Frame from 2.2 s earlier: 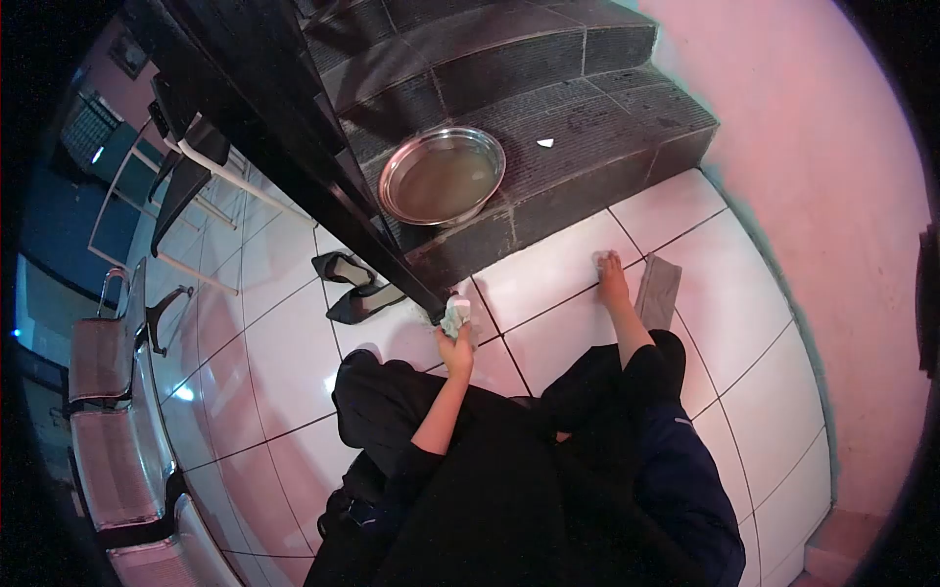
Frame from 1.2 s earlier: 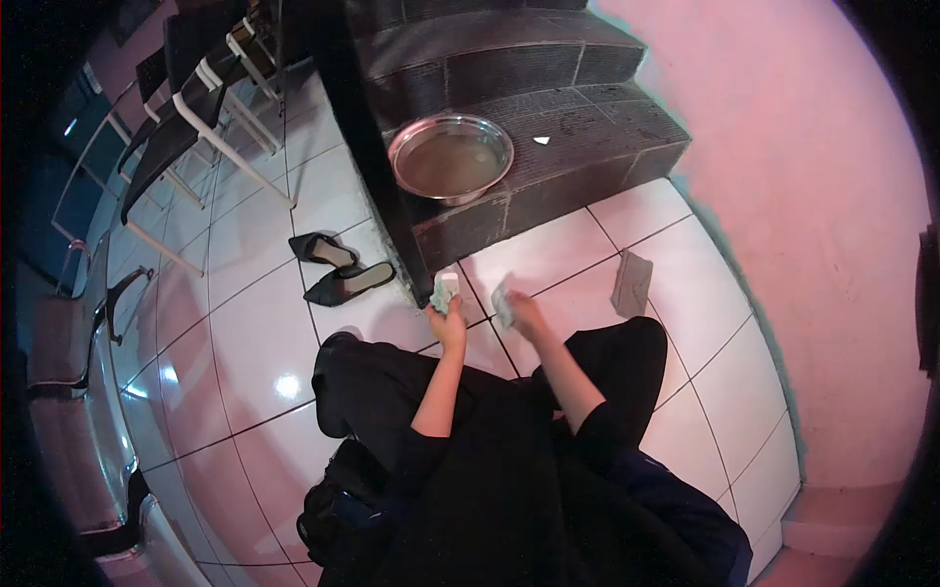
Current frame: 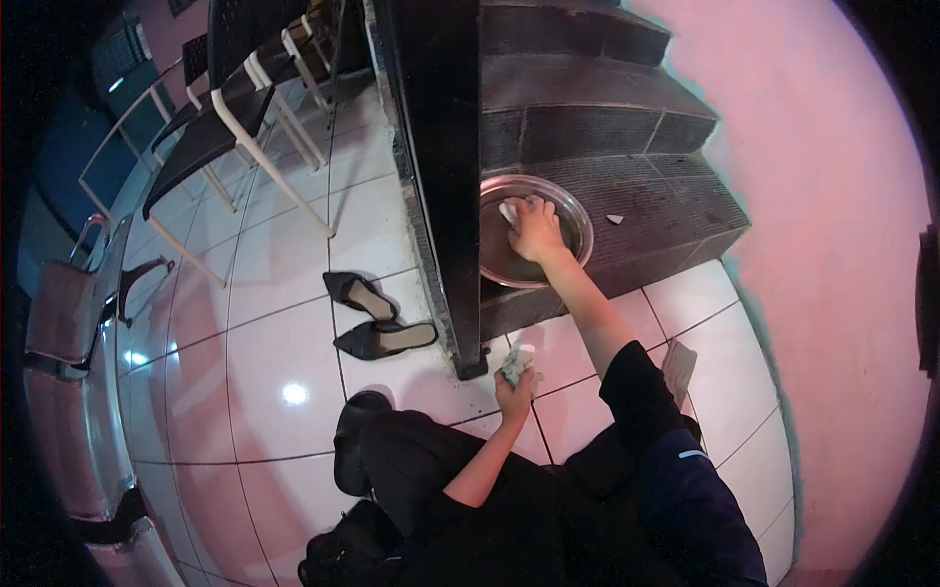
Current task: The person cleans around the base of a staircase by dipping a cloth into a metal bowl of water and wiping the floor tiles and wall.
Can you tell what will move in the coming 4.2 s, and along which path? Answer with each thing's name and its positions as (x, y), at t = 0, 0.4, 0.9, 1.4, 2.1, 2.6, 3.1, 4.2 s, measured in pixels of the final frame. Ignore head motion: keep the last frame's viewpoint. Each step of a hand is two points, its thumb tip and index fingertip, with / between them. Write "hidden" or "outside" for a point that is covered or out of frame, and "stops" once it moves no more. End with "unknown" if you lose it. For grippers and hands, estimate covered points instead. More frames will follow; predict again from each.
white cloth: (510, 214) (510, 228) (515, 224) (511, 226) (518, 226) (512, 224) (519, 220) (623, 281)
right hand: (512, 231)/(512, 198) (513, 237)/(512, 216) (510, 219)/(522, 230) (505, 231)/(520, 212) (510, 211)/(523, 229) (505, 229)/(522, 211) (504, 209)/(521, 224) (634, 258)/(627, 258)

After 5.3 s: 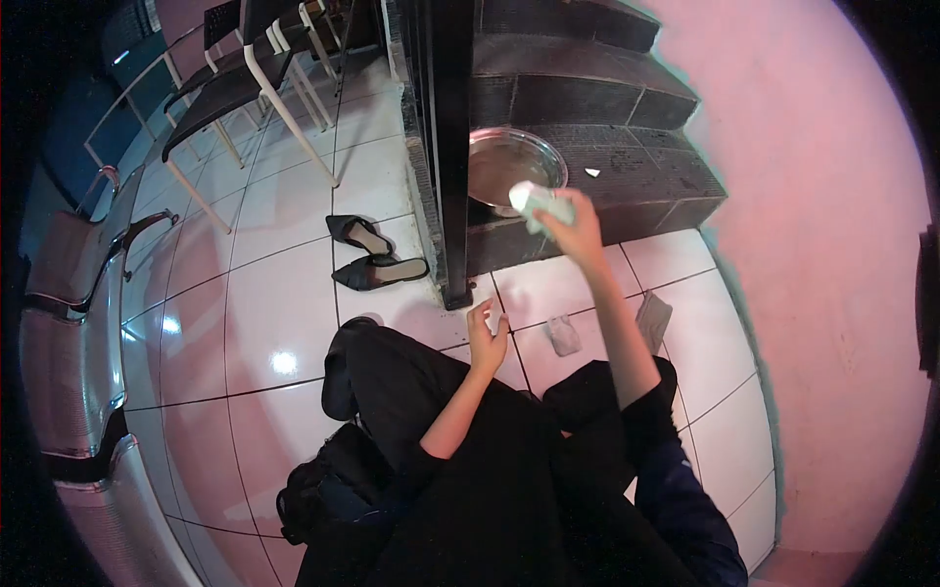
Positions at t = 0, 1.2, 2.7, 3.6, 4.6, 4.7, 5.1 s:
white cloth: (562, 336) (562, 336) (562, 336) (510, 322) (479, 316) stops
crumpled pale green cloth: (540, 205) (530, 182) (559, 323) (581, 318) (569, 314) stops
left hand: (506, 315)/(490, 298) (509, 319)/(501, 310) (514, 345)/(507, 337) (532, 361)/(522, 334) (517, 357)/(494, 327) stops
right hand: (539, 213)/(561, 190) (527, 185)/(536, 152) (569, 308)/(565, 311) (591, 303)/(587, 307) (566, 309)/(575, 305) stops

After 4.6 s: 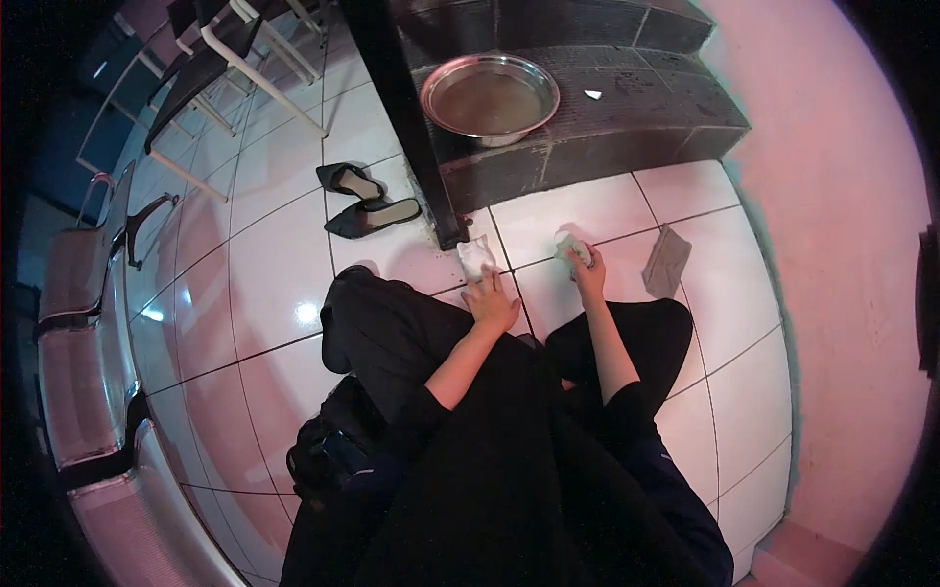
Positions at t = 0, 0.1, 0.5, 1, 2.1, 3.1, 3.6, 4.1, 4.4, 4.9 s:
crumpled pale green cloth: (573, 251) (573, 251) (570, 250) (568, 242) (579, 254) (563, 260) (570, 258) (584, 244) (562, 256) (547, 268)
right hand: (569, 245)/(580, 241) (567, 247)/(579, 241) (562, 247)/(577, 237) (562, 236)/(578, 219) (565, 256)/(583, 239) (559, 269)/(575, 248) (562, 262)/(580, 246) (570, 245)/(583, 232) (556, 261)/(567, 242) (551, 271)/(555, 250)

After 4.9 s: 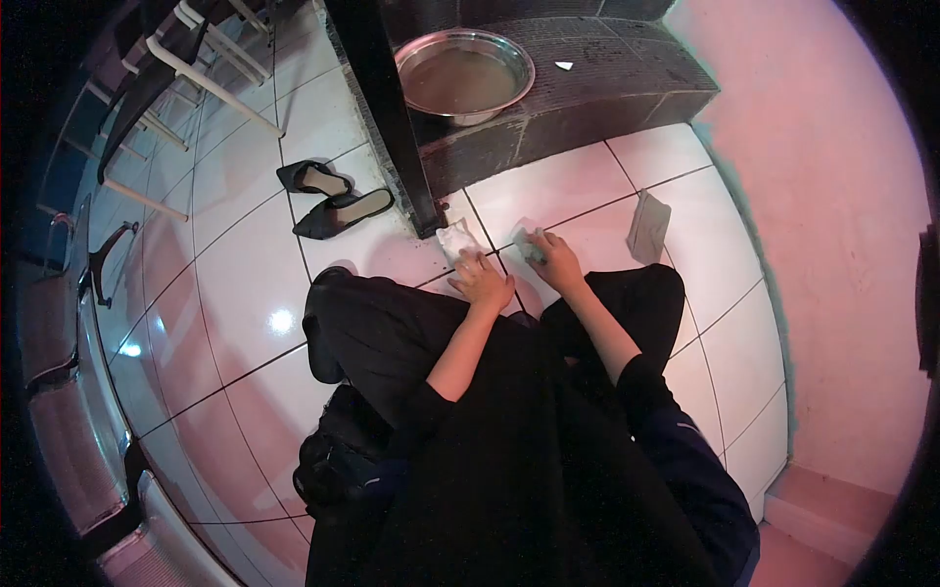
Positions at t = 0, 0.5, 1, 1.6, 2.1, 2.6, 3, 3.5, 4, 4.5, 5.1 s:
white cloth: (457, 241) (457, 241) (457, 241) (451, 233) (480, 226) (542, 207) (489, 47) (459, 71) (446, 47) (460, 40) (748, 222)
crumpled pale green cloth: (529, 245) (534, 245) (527, 243) (565, 236) (564, 235) (567, 244) stops
left hand: (510, 275)/(475, 251) (510, 275)/(474, 249) (511, 274)/(475, 249) (486, 259)/(463, 236) (463, 226)/(464, 222) (510, 244)/(499, 220) (486, 239)/(481, 231) (488, 229)/(483, 225) (487, 229)/(483, 226) (506, 227)/(506, 219) (706, 324)/(699, 318)
right hand: (538, 248)/(540, 226) (532, 257)/(532, 233) (532, 253)/(533, 228) (559, 236)/(576, 219) (557, 232)/(583, 215) (539, 203)/(539, 198) (495, 56)/(489, 30) (450, 65)/(464, 59) (438, 26)/(454, 49) (463, 8)/(446, 25) (743, 218)/(748, 221)

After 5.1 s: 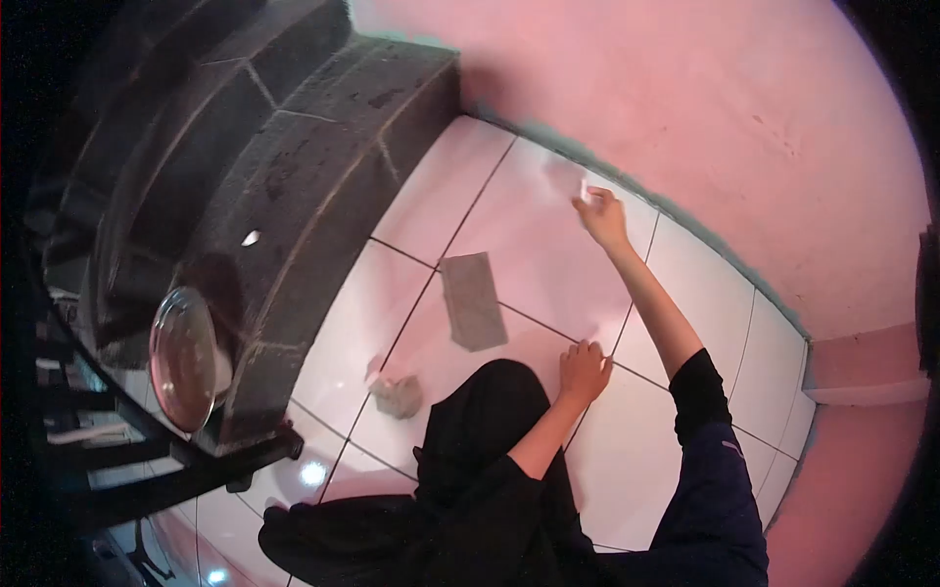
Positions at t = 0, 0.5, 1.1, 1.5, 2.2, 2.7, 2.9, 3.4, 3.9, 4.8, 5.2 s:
white cloth: (586, 191) (533, 136) (601, 173) (512, 130) (603, 167) (526, 129) (556, 142) (635, 184) (652, 195) stops
left hand: (602, 358)/(591, 354) (601, 355)/(591, 347) (604, 359)/(595, 351) (588, 389)/(581, 379) (604, 359)/(595, 351) (603, 359)/(595, 352) (593, 358)/(592, 343) (603, 359)/(592, 351) (605, 360)/(594, 350) (606, 364)/(595, 354) (593, 372)/(595, 352)
right hand: (574, 196)/(586, 189) (528, 138)/(534, 137) (590, 179)/(598, 172) (509, 139)/(512, 139) (615, 179)/(607, 163) (536, 142)/(535, 138) (510, 133)/(509, 129) (640, 190)/(635, 178) (658, 198)/(650, 188) (654, 209)/(658, 207) (633, 192)/(642, 190)

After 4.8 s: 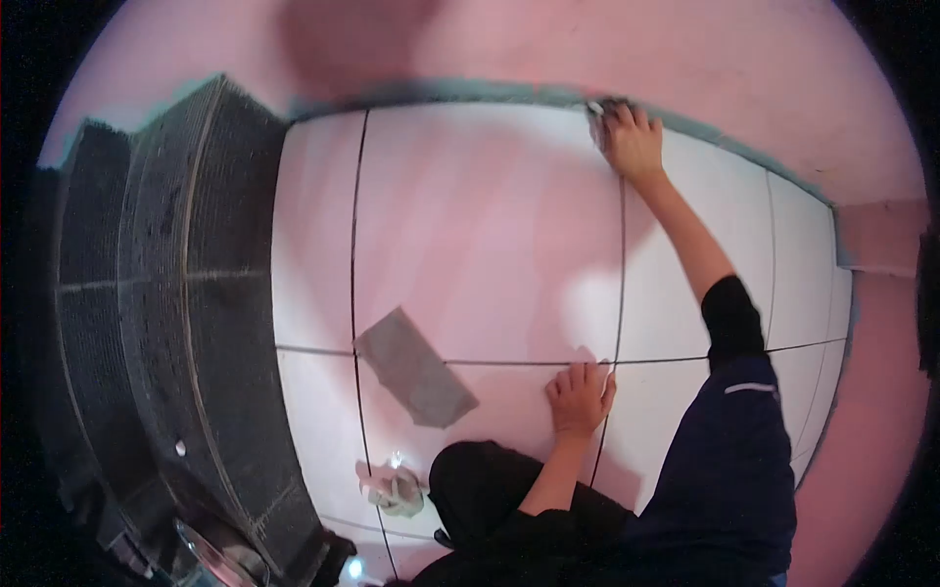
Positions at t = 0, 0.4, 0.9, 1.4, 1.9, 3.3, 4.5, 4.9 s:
white cloth: (602, 112) (604, 110) (660, 122) (578, 106) (676, 135) (225, 582) (228, 556) (217, 576)
left hand: (610, 373)/(593, 365) (597, 385)/(592, 365) (610, 372)/(595, 369) (611, 372)/(592, 368) (607, 372)/(590, 368) (376, 574)/(363, 563) outside outside
right hand: (605, 122)/(610, 114) (564, 112)/(576, 102) (648, 132)/(647, 127) (565, 125)/(560, 113) (665, 144)/(663, 134) outside/(194, 566) (238, 563)/(213, 547) (221, 584)/(204, 566)

